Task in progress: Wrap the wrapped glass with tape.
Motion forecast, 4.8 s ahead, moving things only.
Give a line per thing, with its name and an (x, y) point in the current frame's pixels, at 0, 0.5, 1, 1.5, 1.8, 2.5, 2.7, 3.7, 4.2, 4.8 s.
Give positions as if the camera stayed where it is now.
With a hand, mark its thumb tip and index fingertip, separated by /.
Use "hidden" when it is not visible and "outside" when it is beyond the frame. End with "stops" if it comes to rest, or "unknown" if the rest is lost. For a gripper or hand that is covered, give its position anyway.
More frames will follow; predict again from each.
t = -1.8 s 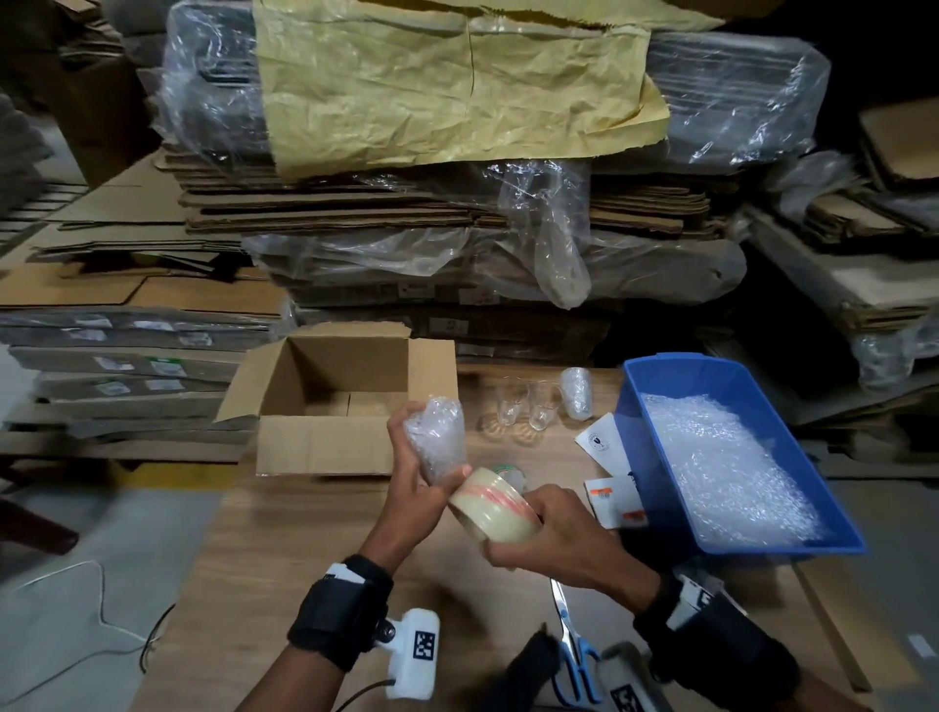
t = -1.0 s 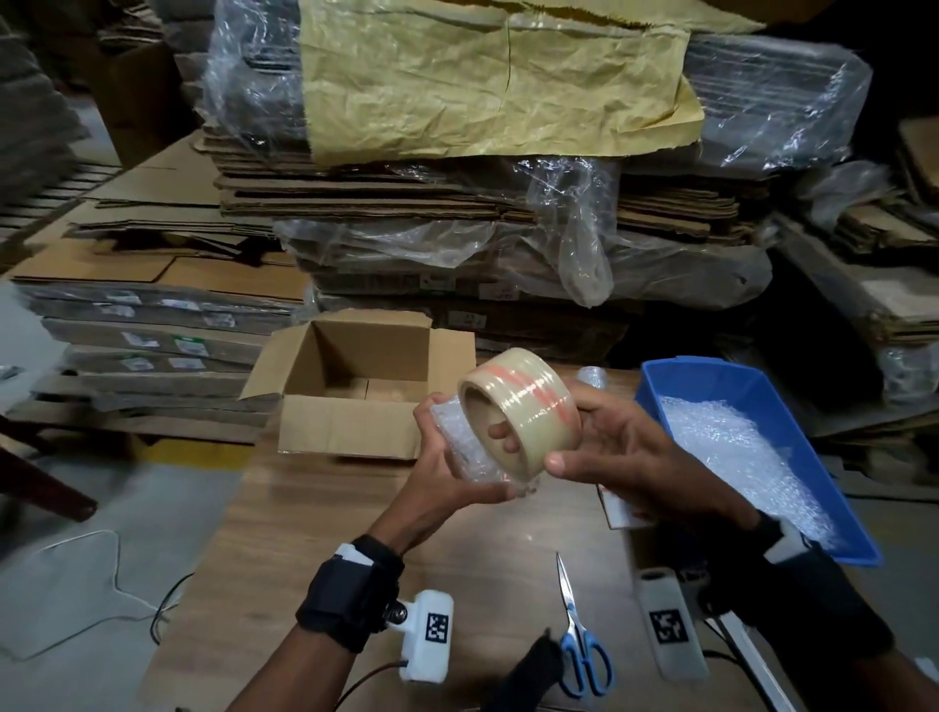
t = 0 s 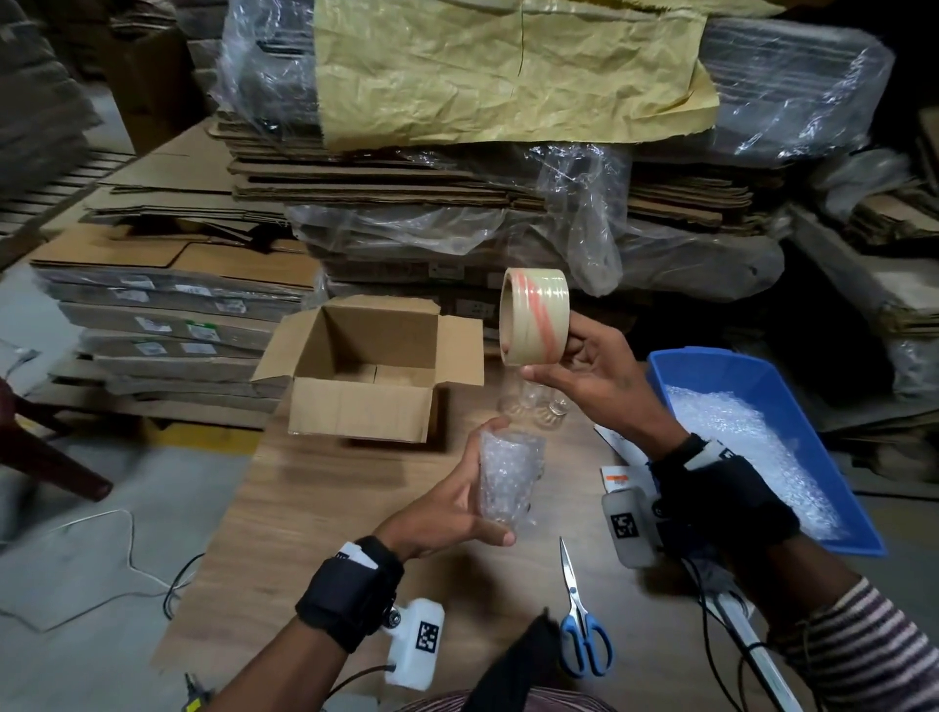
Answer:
bubble-wrapped glass: (508, 479) (509, 459) (487, 442) (461, 446) (460, 449) (456, 446) (463, 430) (479, 415) (471, 408) (454, 382)
roll of clear tape: (534, 316) (521, 342) (521, 367) (517, 424) (527, 423) (557, 434) (548, 448) (549, 453) (543, 452) (544, 480)
left hand: (509, 543)/(509, 425) (493, 516)/(506, 413) (508, 433)/(481, 382) (475, 426)/(480, 410) (477, 426)/(475, 406) (473, 423)/(468, 411) (470, 402)/(464, 385) (488, 416)/(471, 377) (477, 398)/(461, 363) (457, 365)/(433, 341)
right hand: (524, 372)/(525, 328) (511, 389)/(511, 334) (518, 373)/(503, 364) (538, 413)/(515, 406) (532, 415)/(551, 383) (547, 411)/(532, 410) (541, 420)/(518, 417) (535, 420)/(516, 410) (528, 429)/(518, 402) (569, 468)/(528, 413)

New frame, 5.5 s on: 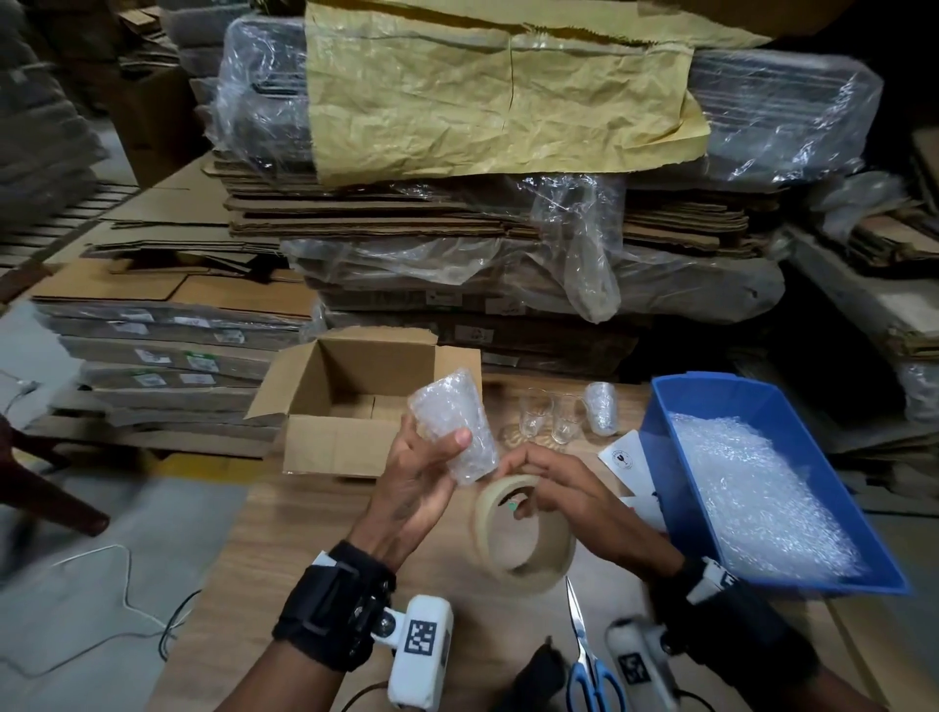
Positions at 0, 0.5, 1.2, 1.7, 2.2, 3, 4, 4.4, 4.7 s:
bubble-wrapped glass: (455, 426) (454, 441) (443, 440) (438, 444) (436, 469) (468, 480) (495, 508) (499, 503) (508, 501)
roll of clear tape: (522, 534) (500, 535) (504, 525) (504, 522) (518, 486) (485, 390) (508, 426) (520, 428) (532, 424)
left hand: (474, 436)/(457, 391) (471, 436)/(465, 414) (445, 419)/(437, 416) (456, 443)/(402, 403) (455, 465)/(415, 422) (492, 536)/(465, 429) (505, 582)/(484, 440) (479, 468)/(493, 457) (485, 488)/(502, 450)
right hand: (528, 491)/(500, 479) (514, 474)/(506, 465) (516, 495)/(493, 477) (484, 535)/(497, 525) (506, 542)/(512, 497) (489, 429)/(481, 374) (496, 453)/(504, 411) (513, 443)/(516, 412) (524, 442)/(528, 409)

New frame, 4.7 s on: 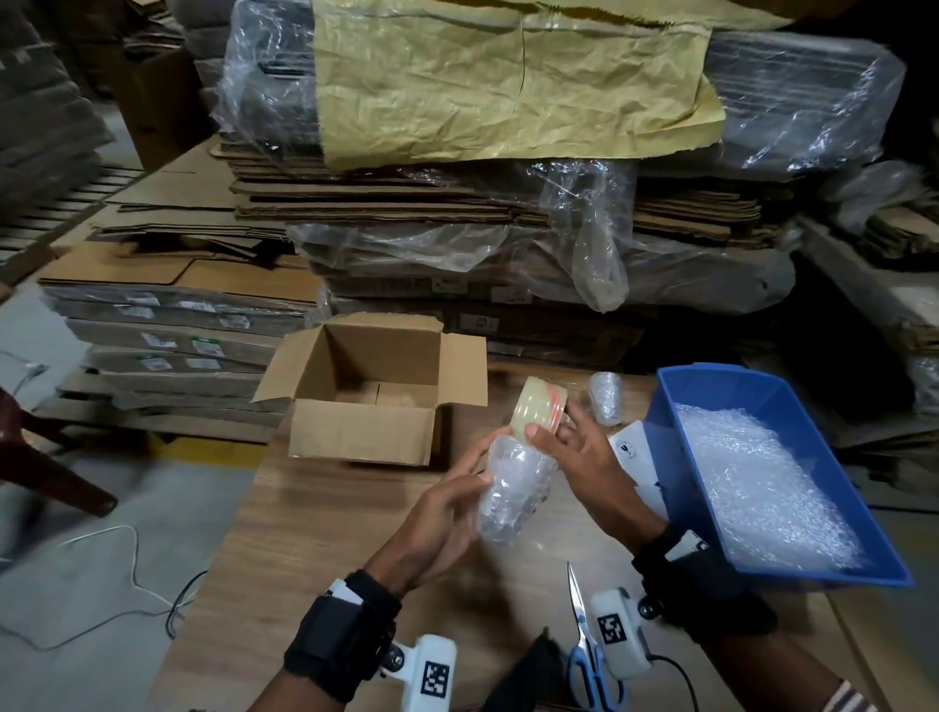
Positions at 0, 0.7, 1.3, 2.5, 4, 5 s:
bubble-wrapped glass: (514, 487) (467, 490) (458, 504) (465, 513) (425, 453) (451, 446)
roll of clear tape: (538, 411) (520, 435) (521, 450) (517, 433) (485, 491) (508, 524)
left hand: (490, 473)/(507, 437) (497, 483)/(493, 471) (477, 521)/(484, 472) (490, 495)/(470, 460) (442, 451)/(409, 426) (429, 421)/(444, 418)
right hand: (530, 429)/(534, 397) (526, 441)/(499, 423) (526, 449)/(531, 420) (509, 404)/(514, 391) (484, 516)/(475, 436) (511, 534)/(490, 491)

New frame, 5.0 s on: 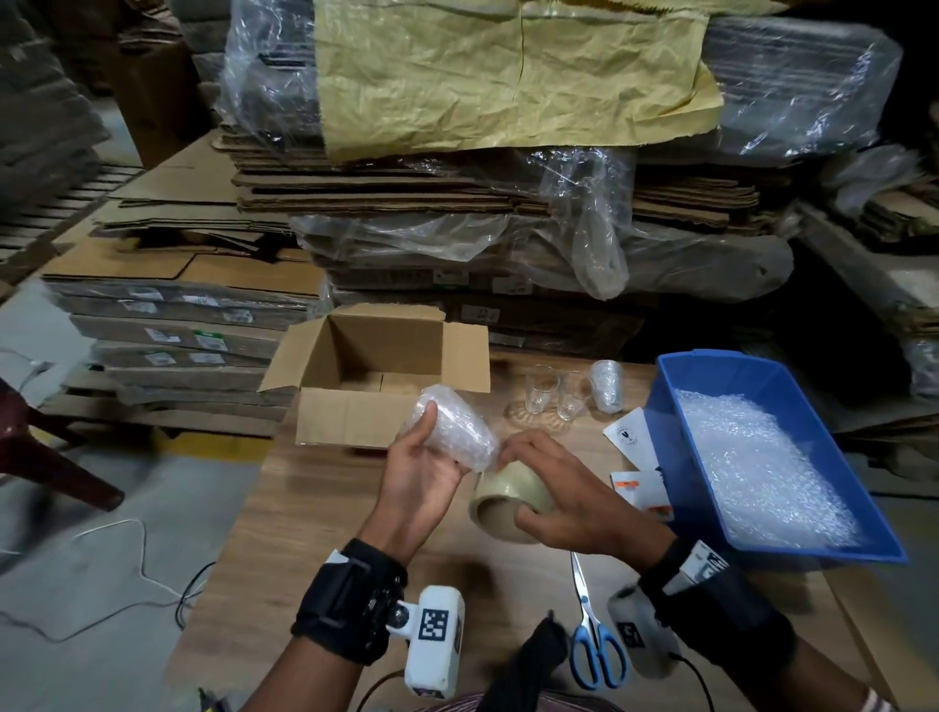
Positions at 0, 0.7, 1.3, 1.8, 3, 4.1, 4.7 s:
bubble-wrapped glass: (456, 429) (465, 419) (495, 424) (506, 416) (494, 415) (455, 404) (465, 399)
roll of clear tape: (512, 502) (520, 488) (527, 476) (542, 466) (549, 454) (581, 387) (519, 447)
left hand: (434, 404)/(449, 402) (458, 416)/(442, 396) (491, 448)/(476, 367) (499, 435)/(482, 375) (490, 433)/(486, 394) (449, 426)/(438, 383) (474, 420)/(454, 382)
right hand: (516, 512)/(495, 470) (462, 457)/(487, 384) (495, 450)/(488, 400) (521, 447)/(522, 386) (548, 449)/(551, 394) (545, 426)/(615, 336) (505, 455)/(515, 427)

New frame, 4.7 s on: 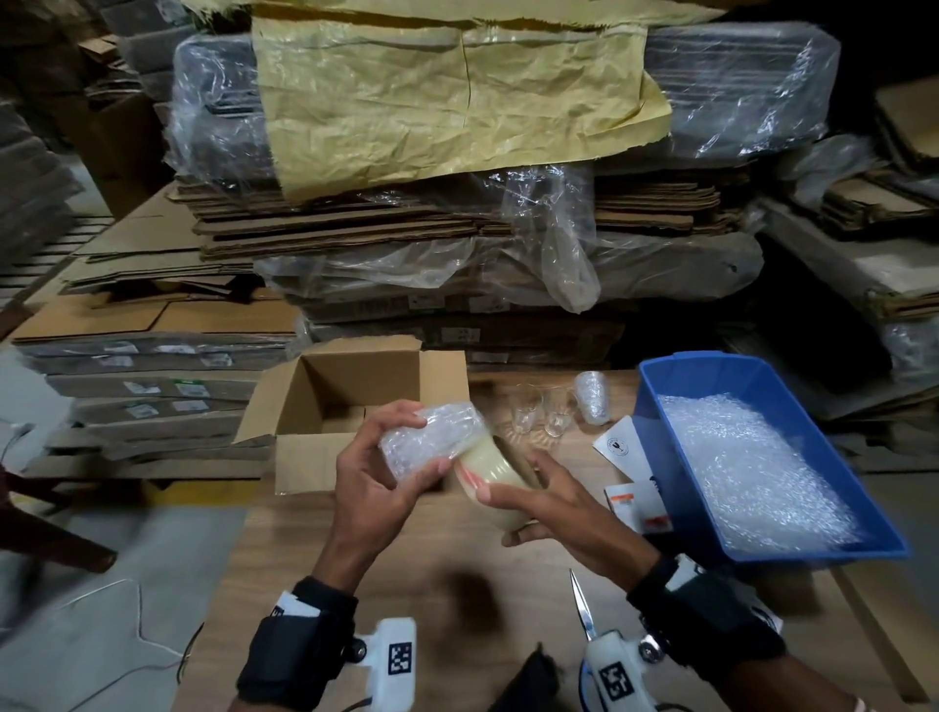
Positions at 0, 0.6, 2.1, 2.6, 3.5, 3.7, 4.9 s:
bubble-wrapped glass: (434, 440) (454, 455) (477, 460) (503, 483) (511, 463) (502, 454) (466, 431)
roll of clear tape: (497, 483) (510, 509) (522, 400) (516, 322) (494, 408) (512, 498) (490, 483)
left hand: (445, 463)/(422, 423) (467, 480)/(455, 441) (496, 480)/(473, 445) (513, 499)/(496, 459) (515, 494)/(498, 428) (503, 482)/(483, 428) (470, 449)/(452, 420)
right hand: (481, 496)/(493, 460) (500, 480)/(488, 507) (542, 432)/(509, 396) (526, 391)/(503, 348) (504, 430)/(486, 407) (520, 454)/(516, 457) (468, 513)/(501, 441)

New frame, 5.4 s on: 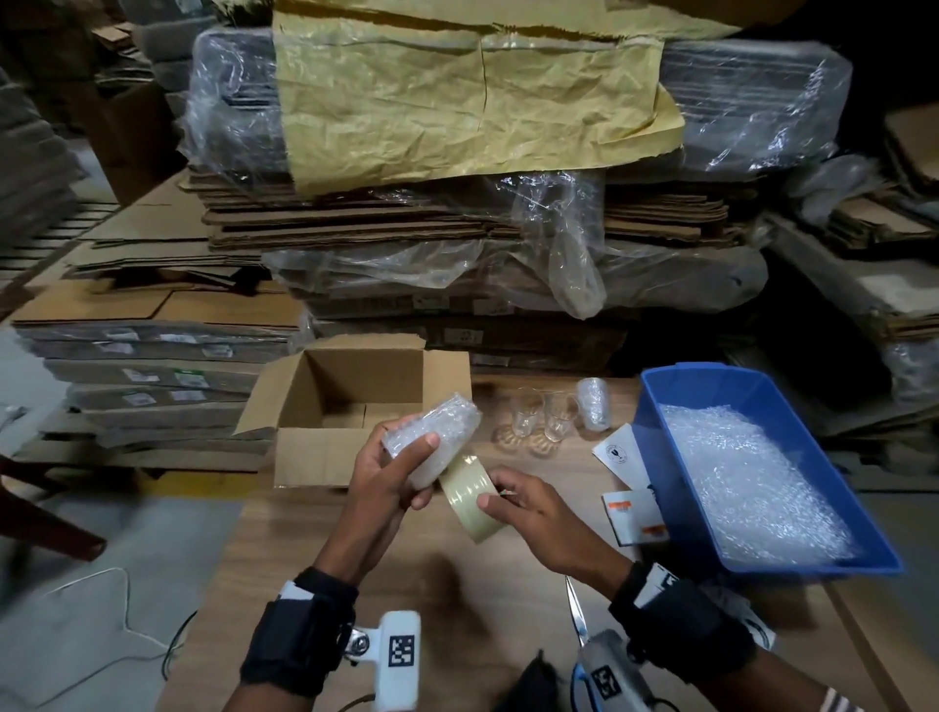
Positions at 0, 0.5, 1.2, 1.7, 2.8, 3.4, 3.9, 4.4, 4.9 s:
bubble-wrapped glass: (433, 437) (448, 461) (430, 487) (447, 479) (503, 529) (516, 521) (515, 511) (496, 504) (508, 451)
roll of clear tape: (472, 496) (498, 514) (473, 480) (453, 416) (502, 372) (489, 455) (476, 565) (491, 549) (506, 532)
left hand: (436, 436)/(425, 425) (447, 460)/(433, 450) (448, 459)/(447, 442) (435, 430)/(461, 425) (467, 471)/(467, 484) (482, 470)/(493, 451) (469, 461)/(489, 484) (471, 463)/(484, 485) (459, 455)/(500, 433)
right hand: (478, 492)/(469, 494) (494, 499)/(493, 503) (498, 510)/(466, 456) (467, 433)/(443, 372) (496, 398)/(497, 354) (500, 468)/(489, 469) (544, 426)/(517, 428) (482, 537)/(469, 455) (501, 448)/(493, 454)

